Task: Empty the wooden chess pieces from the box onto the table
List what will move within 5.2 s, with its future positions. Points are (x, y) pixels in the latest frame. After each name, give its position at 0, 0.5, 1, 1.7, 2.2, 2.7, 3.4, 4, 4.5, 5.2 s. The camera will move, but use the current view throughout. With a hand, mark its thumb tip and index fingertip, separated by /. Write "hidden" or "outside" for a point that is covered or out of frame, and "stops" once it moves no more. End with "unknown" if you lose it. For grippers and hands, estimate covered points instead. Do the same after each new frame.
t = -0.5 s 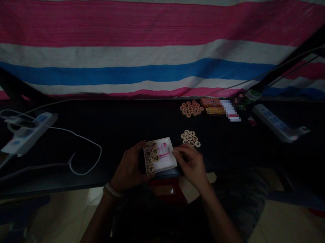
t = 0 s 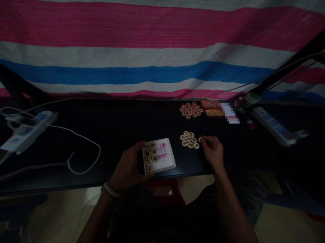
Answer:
round wooden chess piece: (154, 159) (154, 159) (154, 159) (154, 159) (154, 159) (154, 159) (154, 159) (154, 159) (157, 159) (190, 129)
right hand: (200, 138)/(200, 137) (199, 140)/(200, 138) (185, 147)/(185, 142) (198, 138)/(199, 137) (197, 136)/(198, 134) (198, 147)/(201, 143) (193, 149)/(195, 145) (169, 156)/(165, 152) (157, 162)/(153, 159) (191, 129)/(190, 130)

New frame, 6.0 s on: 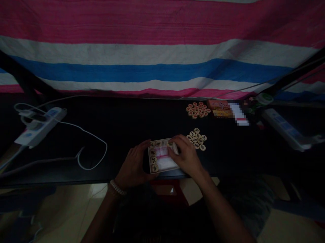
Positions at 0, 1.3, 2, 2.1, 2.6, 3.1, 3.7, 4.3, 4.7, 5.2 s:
round wooden chess piece: (171, 143) (186, 132) stops
round wooden chess piece: (158, 144) (158, 145) (184, 142) stops
round wooden chess piece: (153, 160) (153, 160) (153, 160) (153, 160) (153, 159) (187, 152) (192, 150) stops
right hand: (170, 146)/(168, 142) (158, 148)/(156, 149) (184, 144)/(181, 142) (184, 145)/(181, 142) (153, 162)/(150, 158) (186, 155)/(184, 153) (190, 156)/(188, 151) (185, 153)/(180, 143) (187, 156)/(184, 146) (149, 171)/(148, 168)

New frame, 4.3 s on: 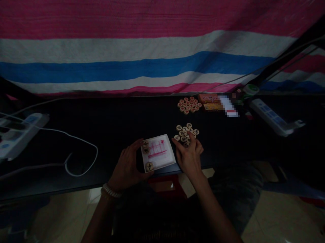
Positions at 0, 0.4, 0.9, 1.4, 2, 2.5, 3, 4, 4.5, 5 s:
round wooden chess piece: (149, 166) (149, 166) (147, 165) (158, 161) (199, 138) (199, 137) (199, 137) (199, 137) (199, 137) hidden
round wooden chess piece: (146, 151) (146, 151) (146, 151) (146, 151) (146, 151) (146, 151) (169, 137) hidden hidden hidden
round wooden chess piece: (145, 144) (145, 144) (145, 144) (145, 144) (145, 144) (145, 144) (145, 144) (145, 144) (145, 145) (184, 121)
right hand: (179, 149)/(173, 140) (181, 151)/(177, 142) (144, 170)/(142, 168) (159, 162)/(157, 161) (201, 137)/(201, 137) (175, 146)/(174, 142) (169, 140)/(168, 138) (150, 147)/(147, 146) (146, 149)/(142, 144) (183, 124)/(182, 119)

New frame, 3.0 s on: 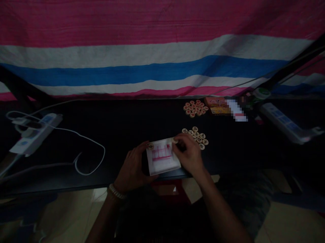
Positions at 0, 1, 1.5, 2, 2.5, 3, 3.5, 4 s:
white square box: (164, 156) (162, 156) (163, 155) (163, 155) (163, 155) (163, 155) (159, 151) (157, 150)
round wooden chess piece: (151, 146) (151, 146) (150, 148) (190, 124) (188, 127) (189, 128) (189, 128) hidden
left hand: (155, 174)/(150, 144) (156, 173)/(150, 144) (156, 172)/(149, 144) (155, 173)/(149, 145) (155, 173)/(148, 144) (155, 172)/(148, 144) (154, 166)/(145, 142) (154, 164)/(145, 142)
right hand: (175, 144)/(174, 141) (155, 150)/(153, 148) (151, 151)/(147, 147) (189, 127)/(188, 122) (188, 129)/(184, 126) (205, 142)/(208, 134) (189, 153)/(205, 134) (181, 137)/(194, 127)

